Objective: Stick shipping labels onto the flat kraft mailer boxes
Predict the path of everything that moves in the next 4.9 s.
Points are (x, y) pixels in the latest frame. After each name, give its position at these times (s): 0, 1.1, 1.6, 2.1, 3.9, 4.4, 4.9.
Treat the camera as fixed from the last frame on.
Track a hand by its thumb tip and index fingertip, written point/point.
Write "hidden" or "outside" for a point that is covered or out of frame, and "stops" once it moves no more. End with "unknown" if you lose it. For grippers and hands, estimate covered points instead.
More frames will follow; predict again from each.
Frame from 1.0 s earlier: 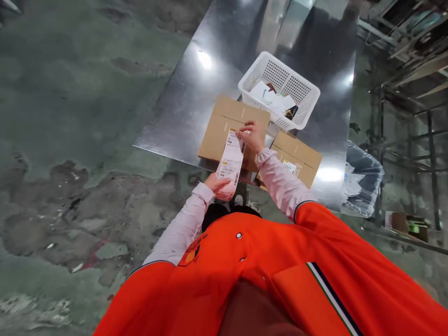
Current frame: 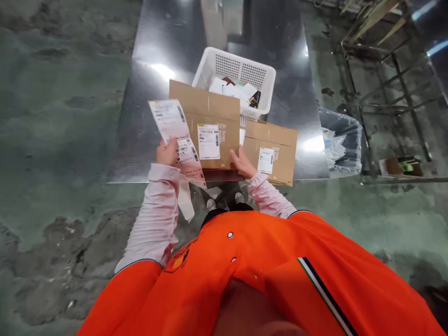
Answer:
strip of shipping labels: hidden (212, 185) hidden hidden hidden (182, 161) (193, 140)
flat kraft mailer box: (206, 128) (269, 150) (269, 150) (269, 150) hidden hidden hidden
flat kraft mailer box: hidden (203, 137) (203, 137) (208, 137) (282, 148) stops
flat kraft mailer box: hidden hidden hidden hidden (207, 138) (210, 138) (255, 123)
white shipping label: (209, 142) (270, 157) (270, 157) (270, 157) hidden hidden hidden
white shipping label: hidden (201, 175) (203, 148) (202, 149) (271, 159) (271, 159) hidden
white shipping label: hidden hidden hidden hidden (206, 147) (205, 148) (257, 140)
right hand: (230, 149)/(238, 144) (208, 166)/(209, 166) (198, 141)/(201, 123) (225, 158)/(227, 152) (200, 132)/(208, 121) (224, 162)/(223, 154) (281, 151)/(277, 154)

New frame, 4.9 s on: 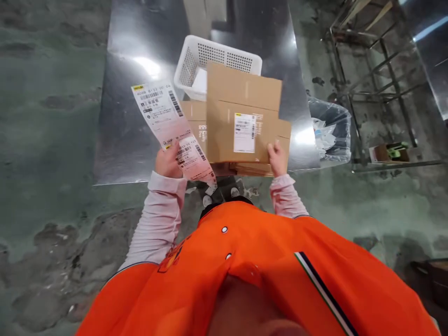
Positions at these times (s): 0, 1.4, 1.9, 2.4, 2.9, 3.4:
strip of shipping labels: (175, 136) (197, 192) (173, 152) (163, 134) (202, 165) (195, 174)
flat kraft mailer box: (242, 116) (256, 141) (256, 141) hidden hidden hidden
flat kraft mailer box: (195, 121) (195, 121) (197, 133) (246, 116) (260, 142) (260, 142)
white shipping label: (244, 133) (252, 150) (252, 150) hidden hidden hidden
white shipping label: hidden (194, 143) (193, 143) (246, 134) (259, 149) (259, 149)
white shipping label: hidden hidden hidden hidden (201, 158) (187, 165)
left hand: (178, 139)/(180, 137) (199, 197)/(199, 195) (166, 143)/(168, 144) (170, 136)/(172, 138) (203, 170)/(201, 166) (192, 162)/(189, 172)
right hand: (269, 143)/(266, 146) (186, 134)/(190, 117) (216, 150)/(221, 145) (272, 143)/(270, 145) (203, 171)/(205, 170) (186, 161)/(192, 161)

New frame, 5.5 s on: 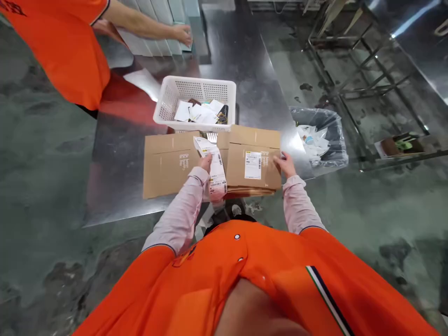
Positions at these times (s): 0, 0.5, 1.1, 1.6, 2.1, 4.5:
strip of shipping labels: hidden hidden (104, 197) outside (43, 246) (158, 172)
flat kraft mailer box: (253, 159) (262, 169) hidden hidden hidden hidden
flat kraft mailer box: (170, 164) (170, 164) (170, 164) (170, 164) (170, 164) (199, 152)
stack of labeled kraft boxes: (252, 182) (259, 179) (215, 152) (160, 143) (105, 133) (105, 133)
white shipping label: (253, 165) (254, 177) (234, 152) (170, 142) (100, 132) (100, 132)
right hand: (272, 156)/(278, 153) (277, 170)/(273, 173) (248, 156)/(238, 159) unknown

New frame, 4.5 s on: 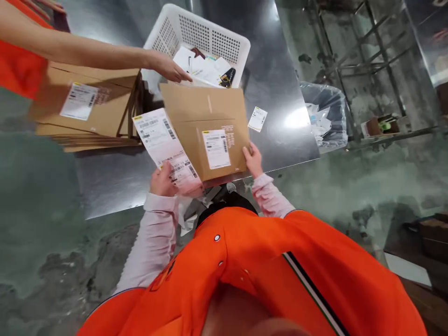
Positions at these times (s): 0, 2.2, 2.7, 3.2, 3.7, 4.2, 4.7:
strip of shipping labels: (170, 154) (161, 162) (184, 169) (197, 187) (196, 187) (165, 195) (163, 161)
flat kraft mailer box: (209, 131) (246, 141) hidden hidden hidden hidden hidden
flat kraft mailer box: hidden (183, 141) (246, 140) stops
white shipping label: hidden hidden hidden (191, 178) (191, 158) (188, 150) (188, 150)
left hand: (168, 158)/(173, 160) (158, 155)/(160, 159) (187, 173)/(183, 165) (195, 182)/(195, 183) (202, 187)/(201, 180) (169, 199)/(175, 196) (159, 149)/(163, 150)
right hand: (244, 146)/(246, 141) (211, 153)/(218, 144) (251, 152)/(257, 145) (190, 178)/(191, 172) (183, 146)/(186, 143) (177, 169)/(174, 151) (217, 152)/(222, 145)

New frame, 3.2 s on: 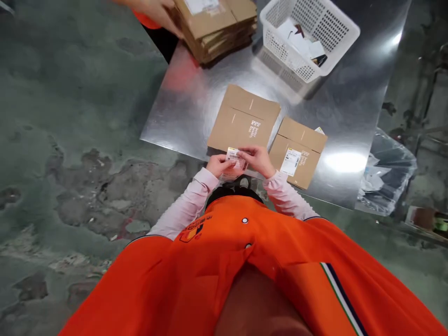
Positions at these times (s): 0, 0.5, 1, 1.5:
strip of shipping labels: (234, 165) (229, 165) (205, 156) (219, 129)
white shipping label: (233, 155) (238, 139) (240, 131) (239, 131)
left hand: (238, 160)/(233, 161) (235, 167)/(235, 161) (208, 161)/(209, 161) (223, 117)/(224, 120)
right hand: (236, 154)/(236, 150) (240, 125)/(243, 125) (223, 142)/(229, 125) (263, 147)/(269, 143)

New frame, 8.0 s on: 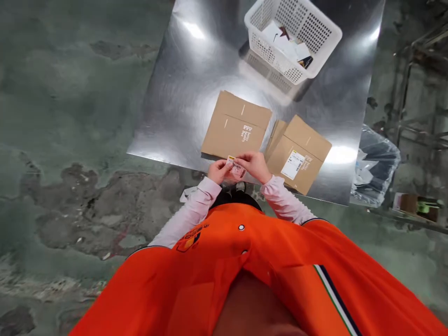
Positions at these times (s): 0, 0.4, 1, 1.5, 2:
strip of shipping labels: (235, 172) (224, 172) (202, 167) (209, 133) (237, 149)
flat kraft mailer box: (237, 127) (237, 127) (237, 127) (239, 119) (304, 157)
white shipping label: (233, 163) (231, 147) (232, 139) (233, 133) (299, 165)
left hand: (236, 163)/(230, 165) (230, 170)/(227, 167) (201, 157)/(201, 160) (212, 127)/(212, 129) (235, 164)/(233, 151)
right hand: (234, 159)/(235, 160) (235, 133)/(236, 133) (221, 166)/(218, 155) (256, 148)/(262, 142) (281, 176)/(289, 164)

